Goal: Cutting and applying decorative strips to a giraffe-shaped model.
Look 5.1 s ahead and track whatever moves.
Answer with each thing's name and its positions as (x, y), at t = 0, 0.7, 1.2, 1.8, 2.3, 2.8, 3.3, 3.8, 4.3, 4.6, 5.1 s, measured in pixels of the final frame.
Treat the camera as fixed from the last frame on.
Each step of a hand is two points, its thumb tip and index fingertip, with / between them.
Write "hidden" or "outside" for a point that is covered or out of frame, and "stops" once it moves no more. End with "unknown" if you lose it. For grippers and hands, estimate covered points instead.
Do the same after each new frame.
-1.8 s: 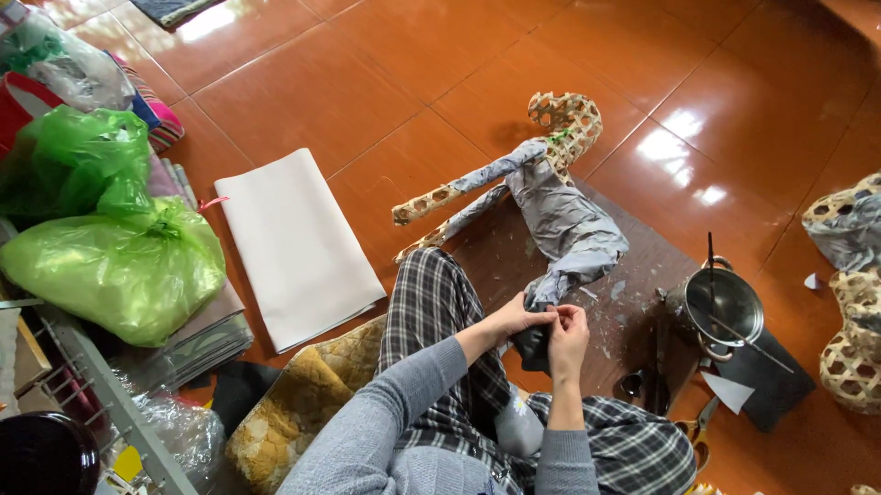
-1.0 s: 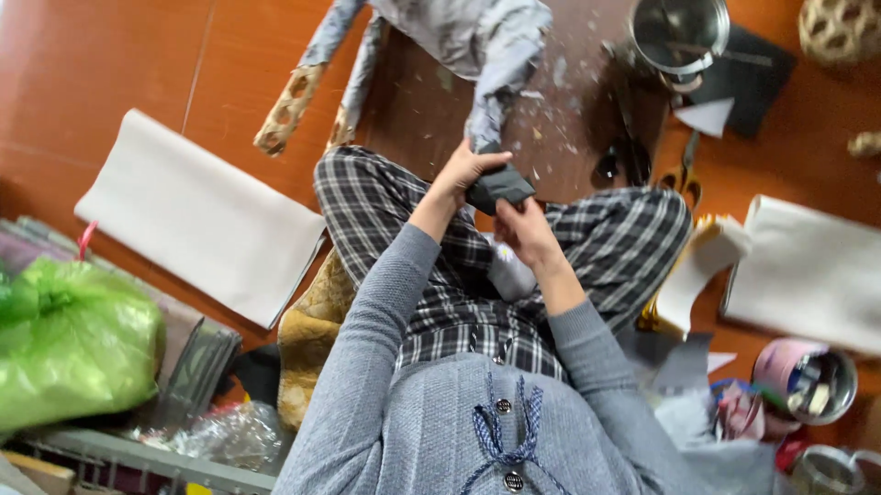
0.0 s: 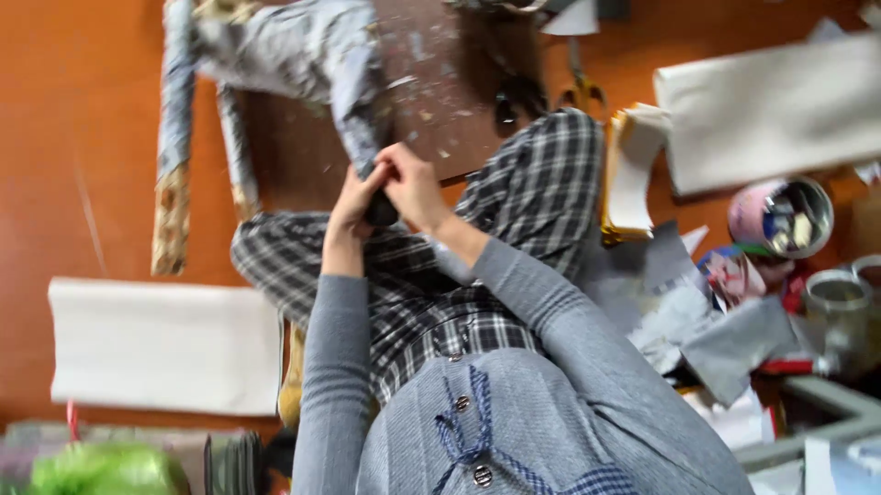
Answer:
woven bamboo giraffe model partly covered in paper: (296, 48) (299, 41) (291, 42) (285, 43) (285, 43) (285, 43) (285, 43) (289, 40) (283, 30) (284, 30) (286, 45)
crumpled black paper piece: (380, 206) (372, 201) (367, 201) (375, 186) (375, 186) (375, 186) (375, 186) (384, 195) (380, 190) (383, 191) (386, 197)
yellow and white paper strip: hidden hidden hidden hidden hidden hidden hidden (525, 136) outside (498, 24) (478, 30)
yellow and white paper strip: hidden (635, 194) (642, 196) (575, 208) (536, 215) (510, 257) (493, 262) (511, 248) stops
yellow and white paper strip: hidden hidden hidden hidden hidden (724, 297) (490, 207) (487, 152) (549, 167) stops
left hand: (392, 159)/(380, 155) (391, 167)/(374, 153) (376, 149)/(361, 152) (507, 238)/(518, 202) (533, 254)/(553, 199) (482, 249)/(461, 250) (447, 242)/(450, 236) (435, 208)/(434, 197) (432, 192)/(432, 185) (435, 193)/(431, 189) (428, 207)/(425, 202)
right hand: (387, 175)/(377, 160) (620, 232)/(629, 221) (671, 193)/(673, 189) (523, 208)/(519, 206) (543, 219)/(543, 207) (622, 219)/(625, 201) (473, 187)/(480, 188) (466, 103)/(461, 104) outside outside (476, 20)/outside

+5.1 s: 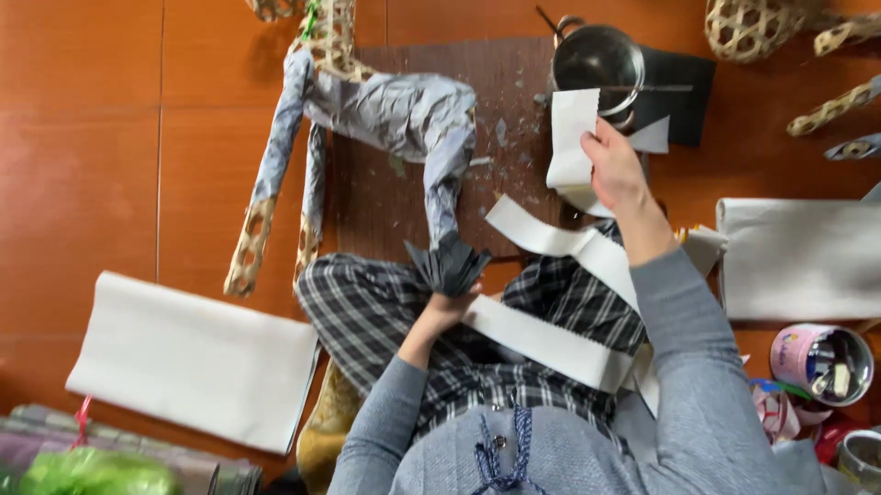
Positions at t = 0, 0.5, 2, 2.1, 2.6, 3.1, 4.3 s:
woven bamboo giraffe model partly covered in paper: (392, 113) (392, 142) (392, 133) (391, 132) (397, 123) stops
yellow and white paper strip: (573, 140) (526, 283) (445, 248) (448, 246) (460, 239) (467, 235) (504, 230)
left hand: (485, 282)/(481, 275) (446, 309)/(434, 299) (432, 244)/(430, 253) (429, 241)/(427, 246) (416, 236)/(424, 243) (417, 235)/(424, 242) (469, 247)/(443, 233)
right hand: (575, 133)/(574, 111) (495, 308)/(490, 284) (448, 272)/(440, 241) (473, 267)/(465, 248) (476, 241)/(487, 245) (471, 239)/(480, 237) (478, 231)/(463, 235)

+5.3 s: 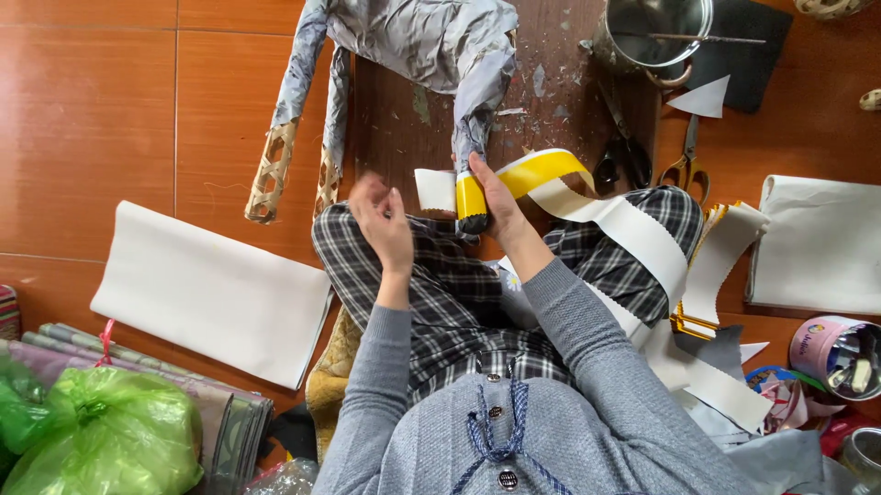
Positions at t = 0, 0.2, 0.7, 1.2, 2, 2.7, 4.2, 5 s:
woven bamboo giraffe model partly covered in paper: (420, 41) (420, 38) (421, 41) (423, 42) (425, 44) (406, 66) stops
crumpled black paper piece: (472, 224) (472, 225) (471, 225) hidden hidden (472, 252) stops
yellow and white paper strip: (530, 170) (527, 172) (472, 192) (548, 127) (472, 183) (406, 177) (426, 150) (493, 163)
left hand: (406, 191)/(377, 179) (447, 210)/(459, 225) (424, 177)/(419, 183) (535, 177)/(548, 145) (486, 198)/(467, 174) (395, 163)/(347, 155) (424, 125)/(385, 98) (487, 175)/(468, 163)
right hand: (469, 150)/(450, 161) (473, 152)/(453, 155) (464, 163)/(475, 153) (467, 181)/(499, 171) (457, 178)/(453, 178) (451, 193)/(481, 155) (445, 180)/(487, 138) (550, 145)/(554, 146)

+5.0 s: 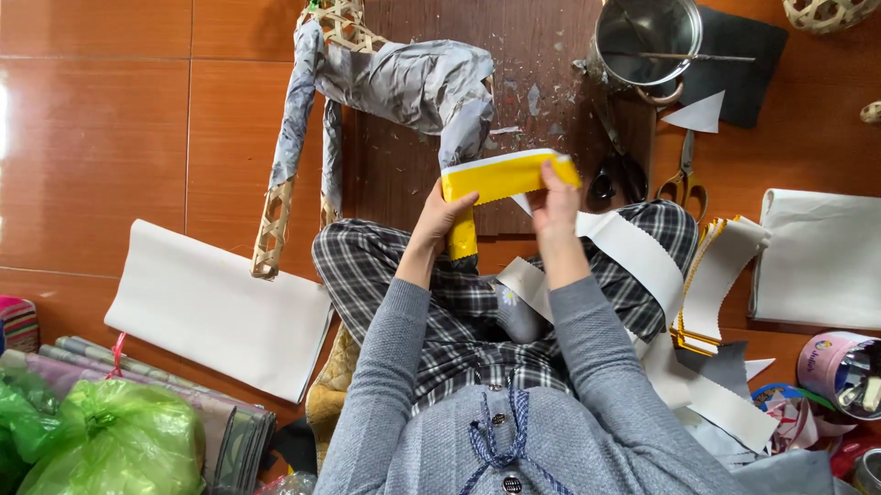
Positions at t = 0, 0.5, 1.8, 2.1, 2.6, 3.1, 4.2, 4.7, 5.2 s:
yellow and white paper strip: (489, 179) (462, 181) (466, 216) (465, 226) (465, 223) (461, 202) (461, 202) (462, 199) (462, 221)
thin wooden glue stick: (699, 56) (699, 56) (660, 51) (660, 41) (641, 82) (492, 149) (632, 51) (653, 81) (653, 81)
left hand: (482, 191)/(464, 178) (479, 196)/(439, 162) (466, 144)/(426, 104) (470, 139)/(439, 102) (462, 130)/(461, 101) (439, 140)/(434, 109) (454, 148)/(443, 107) (433, 117)/(464, 95) (491, 127)/(492, 98)
right hand: (545, 160)/(550, 161) (474, 151)/(483, 167) (693, 52)/(694, 40) (681, 55)/(677, 55) (681, 108)/(661, 96) (535, 184)/(520, 164) (663, 97)/(656, 88) (472, 135)/(486, 136) (488, 123)/(483, 132)

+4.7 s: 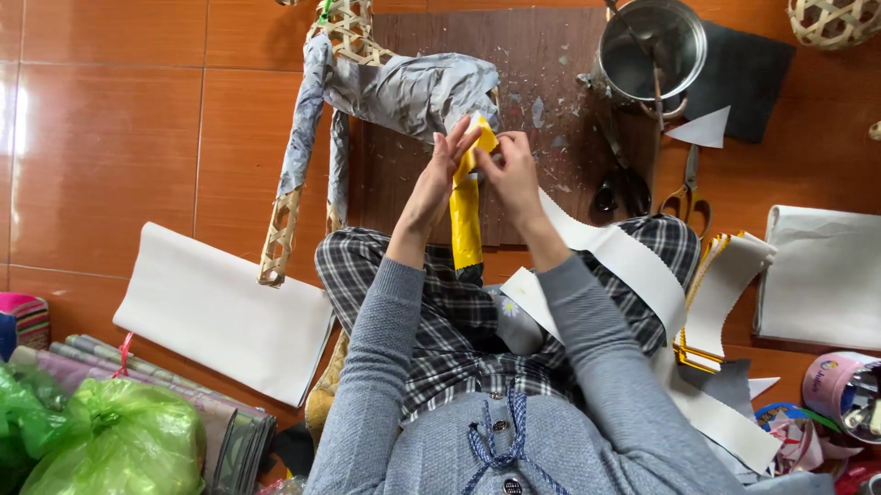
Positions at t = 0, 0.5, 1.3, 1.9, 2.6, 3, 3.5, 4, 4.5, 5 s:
woven bamboo giraffe model partly covered in paper: (410, 94) (410, 94) (405, 96) (405, 97) (412, 95) (449, 36) (484, 18) (481, 12) (476, 18) (452, 50)
crumpled black paper piece: (469, 274) (469, 274) (469, 274) (469, 274) (469, 274) (515, 191) (588, 162) stops
yellow and white paper strip: (465, 213) (465, 235) (458, 195) (462, 187) (463, 200) (507, 110) (562, 91) stops
black paper sheet: hidden hidden hidden hidden hidden hidden hidden (736, 83) (731, 113) (765, 105)
white triangular paper scrap: (705, 129) (705, 129) (705, 129) (705, 129) (705, 129) (705, 129) (715, 131) (721, 127) (682, 203) (682, 203)
left hand: (436, 136)/(467, 114) (494, 144)/(496, 116) (477, 201)/(455, 176) (476, 199)/(457, 177) (281, 272)/(249, 267) (306, 203)/(300, 190) (386, 234)/(367, 206) (382, 221)/(375, 214) (379, 222)/(381, 221) (378, 231)/(382, 227)
right hand: (475, 152)/(489, 153) (491, 140)/(486, 149) (447, 113)/(469, 75) (526, 93)/(530, 72) (491, 216)/(478, 214) (518, 194)/(524, 169) (688, 147)/(686, 151) (669, 115)/(679, 105) (672, 146)/(679, 148) (731, 158)/(728, 162)

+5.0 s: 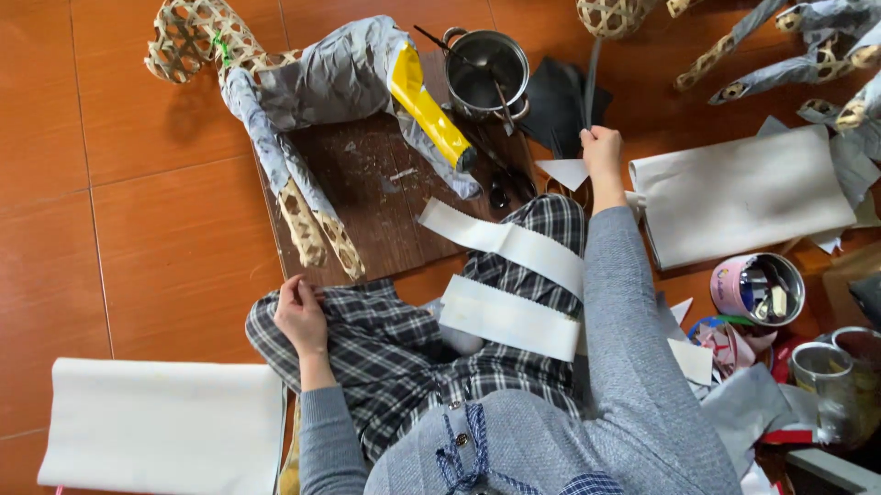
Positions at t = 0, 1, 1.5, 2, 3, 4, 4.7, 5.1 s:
woven bamboo giraffe model partly covered in paper: (328, 80) (328, 80) (328, 80) (328, 80) (315, 118) stops
black paper sheet: (592, 85) (430, 306) (353, 330) (349, 297) (314, 334) stops
left hand: (301, 280)/(304, 275) (393, 311)/(365, 267) (344, 318)/(309, 305) (300, 317)/(267, 309) (316, 280)/(314, 276) (294, 270)/(316, 278) (284, 265)/(303, 300) (289, 275)/(306, 275)
right hand: (585, 132)/(585, 136) (446, 290)/(436, 278) (397, 288)/(388, 256) (390, 266)/(369, 230) (319, 282)/(290, 275) (307, 283)/(288, 277) (305, 277)/(296, 275) (341, 261)/(323, 227)

